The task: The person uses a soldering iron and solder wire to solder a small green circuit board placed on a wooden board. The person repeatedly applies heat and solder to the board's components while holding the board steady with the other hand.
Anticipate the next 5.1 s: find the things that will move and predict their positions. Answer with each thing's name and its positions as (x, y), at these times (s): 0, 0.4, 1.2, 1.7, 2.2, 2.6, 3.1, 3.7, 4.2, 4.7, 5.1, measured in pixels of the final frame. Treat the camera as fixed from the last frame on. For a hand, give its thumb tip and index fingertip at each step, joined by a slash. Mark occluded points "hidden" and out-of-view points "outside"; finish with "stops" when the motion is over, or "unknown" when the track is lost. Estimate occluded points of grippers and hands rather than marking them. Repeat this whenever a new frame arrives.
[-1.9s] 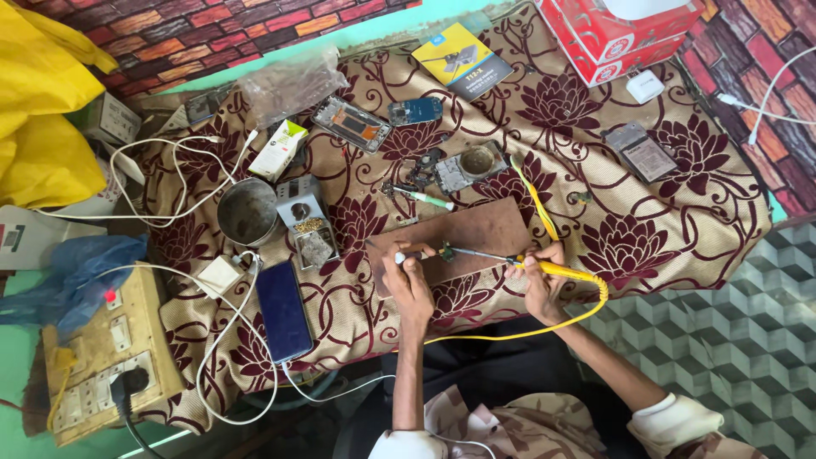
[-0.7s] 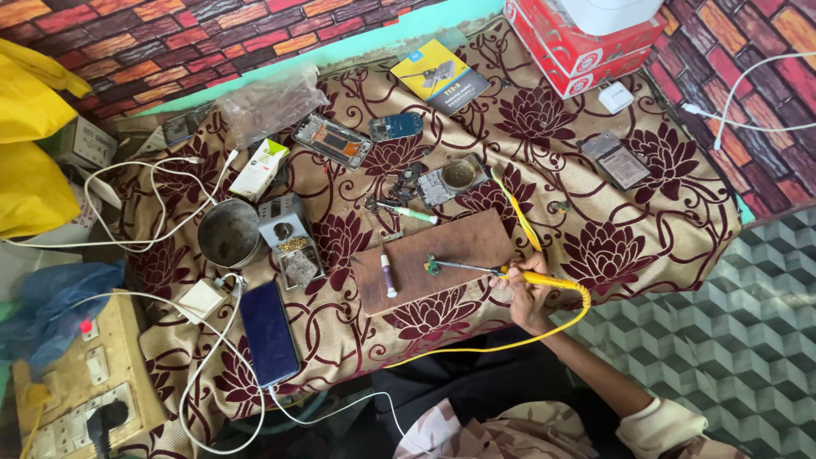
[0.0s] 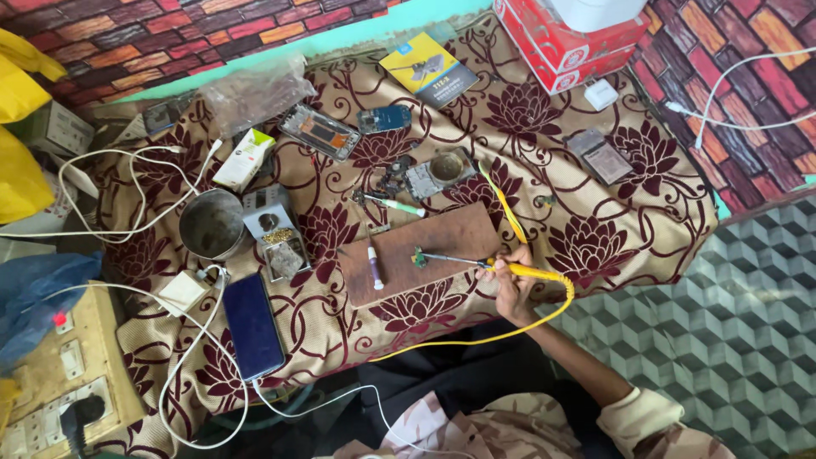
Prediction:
yellow soldering iron: (497, 265) (497, 263) (501, 261) (501, 260) (501, 261) (501, 263) (501, 264) (525, 209) (493, 170) (503, 177) (523, 210)
purple and white precision screwdriver: (374, 261) (374, 261) (374, 261) (362, 263) (385, 253) (380, 256) (391, 253) stops
left hand: outside/(389, 429) (389, 445)/(385, 391) (380, 281)/(366, 282) (342, 268)/(352, 249) (370, 250)/(377, 241) (363, 257)/(370, 244) (386, 247)/(383, 234) (391, 255)/(379, 233) (395, 254)/(386, 232) (393, 256)/(384, 235) (393, 259)/(379, 236)
right hand: (496, 257)/(504, 259) (497, 256)/(504, 259) (502, 256)/(509, 260) (501, 252)/(508, 256) (500, 254)/(507, 258) (502, 254)/(509, 259) (503, 254)/(510, 258) (532, 206)/(532, 211) (493, 161)/(499, 172) (504, 165)/(513, 178) (527, 210)/(531, 209)

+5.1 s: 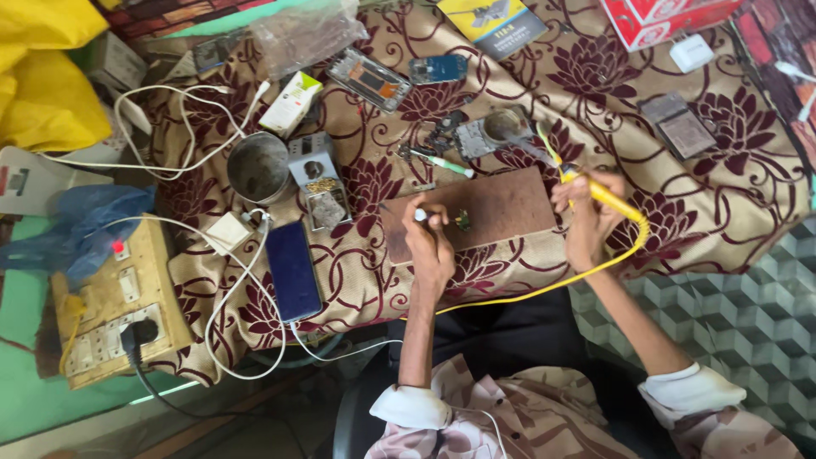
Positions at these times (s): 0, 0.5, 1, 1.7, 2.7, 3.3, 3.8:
yellow soldering iron: (576, 181) (551, 236) (545, 242) (545, 242) (552, 234) (557, 230) (562, 227)
small green circuit board: (462, 219) (462, 219) (462, 219) (462, 219) (456, 207) (479, 230) (476, 223)
left hand: (431, 221)/(420, 195) (428, 222)/(413, 195) (427, 221)/(411, 197) (425, 222)/(412, 197) (412, 217)/(389, 199) (411, 216)/(391, 185) (423, 221)/(403, 197)
right hand: (581, 181)/(585, 181) (569, 227)/(561, 224) (552, 238)/(553, 234) (553, 236)/(551, 233) (568, 233)/(564, 228) (577, 223)/(567, 223) (583, 219)/(574, 221)

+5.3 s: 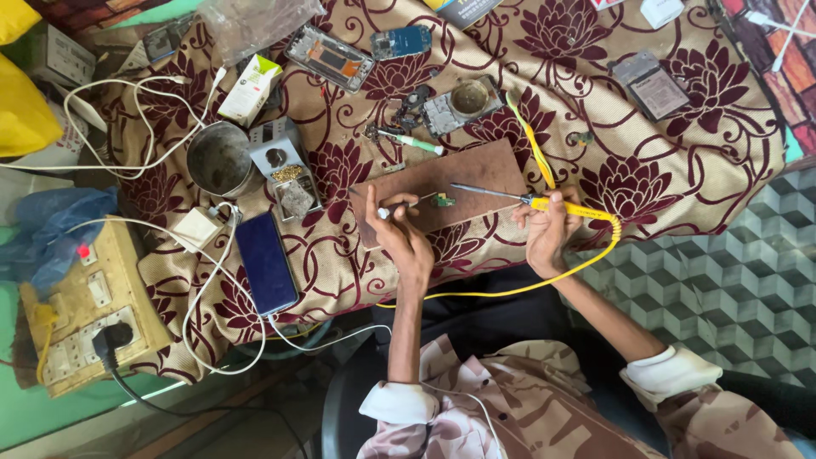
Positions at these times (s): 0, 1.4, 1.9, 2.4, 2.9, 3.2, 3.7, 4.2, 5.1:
yellow soldering iron: (539, 203) (553, 198) (555, 205) (552, 204) (550, 215) (538, 211) (516, 212) (555, 201) (554, 212)
left hand: (397, 207)/(371, 187) (410, 215)/(377, 194) (408, 220)/(376, 201) (408, 222)/(376, 199) (408, 225)/(383, 198) (408, 222)/(383, 199) (411, 232)/(382, 199) (404, 225)/(380, 196) (405, 228)/(379, 194)
right hand: (558, 193)/(551, 195) (575, 179)/(575, 180) (563, 190)/(569, 189) (570, 188)/(568, 193) (557, 200)/(559, 214) (540, 197)/(545, 212) (490, 197)/(519, 215) (575, 187)/(567, 193) (572, 199)/(568, 204)

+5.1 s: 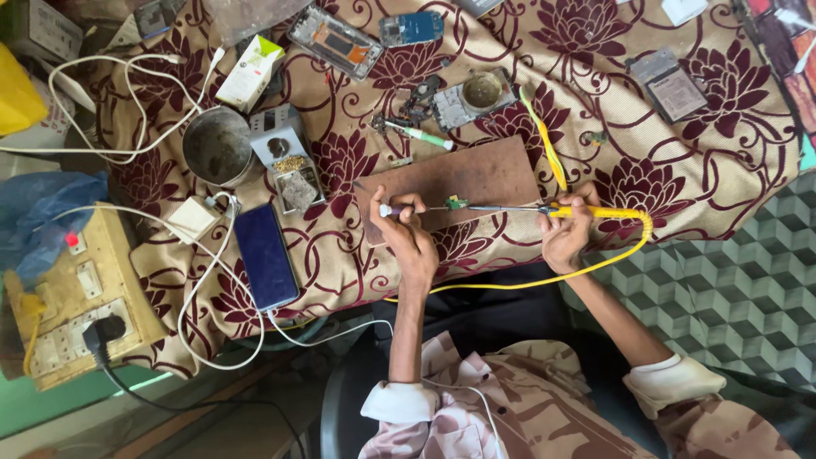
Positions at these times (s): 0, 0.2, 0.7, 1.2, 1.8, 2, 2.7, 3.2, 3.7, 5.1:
yellow soldering iron: (558, 210) (559, 212) (559, 212) (557, 220) (554, 219) (547, 225) (560, 221) (558, 203) (560, 205) (544, 222)
purple and white precision screwdriver: (400, 209) (401, 209) (400, 211) (401, 211) (405, 210) (404, 210) (400, 208) (417, 208) (407, 210) (416, 207)
left hand: (407, 222)/(383, 187) (407, 221)/(383, 188) (405, 218)/(382, 188) (408, 221)/(383, 189) (410, 218)/(388, 189) (409, 218)/(388, 189) (401, 210)/(381, 192) (420, 208)/(407, 184) (408, 212)/(395, 187) (412, 207)/(391, 179)
right hand: (578, 198)/(573, 202) (581, 199)/(575, 203) (579, 200)/(574, 205) (577, 207)/(574, 214) (570, 202)/(575, 223) (553, 213)/(561, 223) (577, 208)/(575, 216) (579, 195)/(574, 203) (586, 208)/(575, 200) (563, 219)/(559, 218)

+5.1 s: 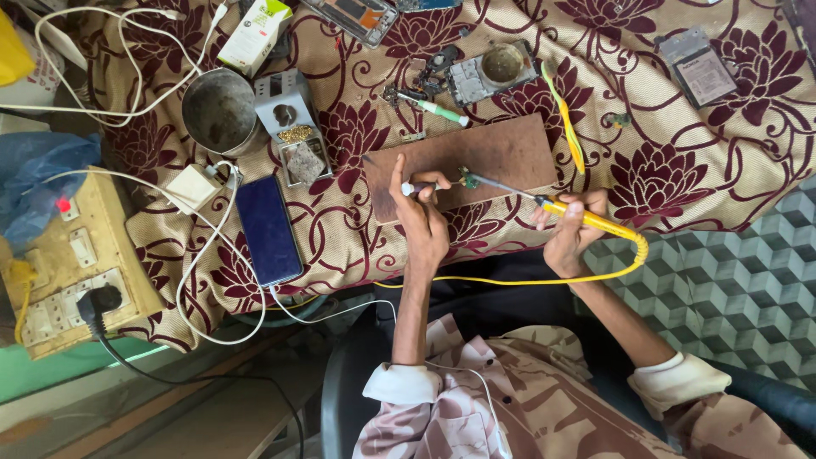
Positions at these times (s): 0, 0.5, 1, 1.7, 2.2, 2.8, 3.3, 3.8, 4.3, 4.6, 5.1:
yellow soldering iron: (553, 207) (550, 213) (550, 216) (550, 210) (547, 208) (563, 188) (580, 146) (544, 87) (559, 77) (575, 102) (590, 153)
left hand: (420, 186)/(400, 156) (420, 175)/(391, 144) (414, 176)/(385, 147) (420, 181)/(387, 150) (415, 183)/(384, 147) (424, 186)/(391, 151) (418, 178)/(386, 149) (422, 183)/(389, 146) (431, 188)/(402, 150) (428, 184)/(399, 149) (413, 175)/(384, 146)
right hand: (574, 205)/(569, 203) (566, 207)/(565, 210) (567, 211)/(564, 214) (567, 205)/(567, 210) (556, 196)/(560, 209) (578, 178)/(577, 182) (584, 158)/(592, 140) (529, 87)/(530, 76) (557, 69)/(556, 71) (579, 110)/(583, 97) (606, 158)/(592, 151)

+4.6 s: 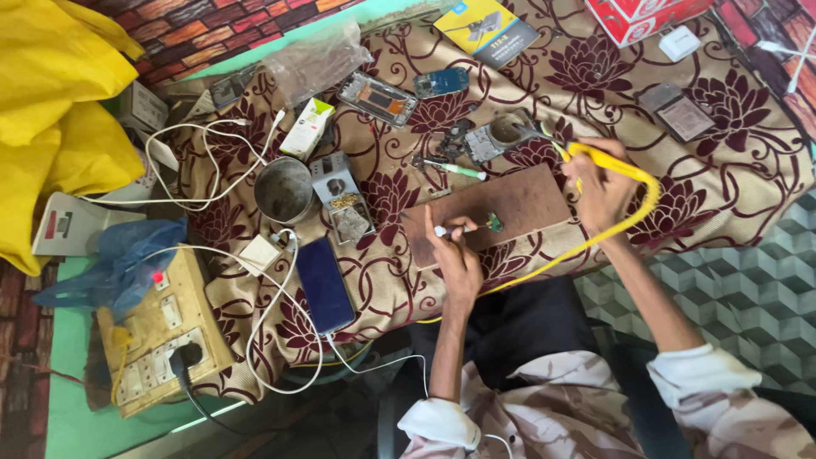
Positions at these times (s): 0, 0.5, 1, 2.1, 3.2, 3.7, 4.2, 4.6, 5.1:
yellow soldering iron: (576, 149) (599, 191) (564, 213) (578, 231) (573, 232) (572, 232) (578, 220) (569, 226) (575, 226)
left hand: (455, 233)/(427, 205) (441, 226)/(413, 204) (442, 225)/(423, 200) (447, 247)/(419, 216) (445, 232)/(408, 210) stops
right hand: (581, 155)/(583, 145) (614, 193)/(600, 189) (569, 203)/(561, 209) (593, 226)/(583, 224) (580, 229)/(577, 229) (577, 228)/(577, 229) (590, 214)/(585, 212) (574, 220)/(572, 222) (588, 222)/(583, 220)

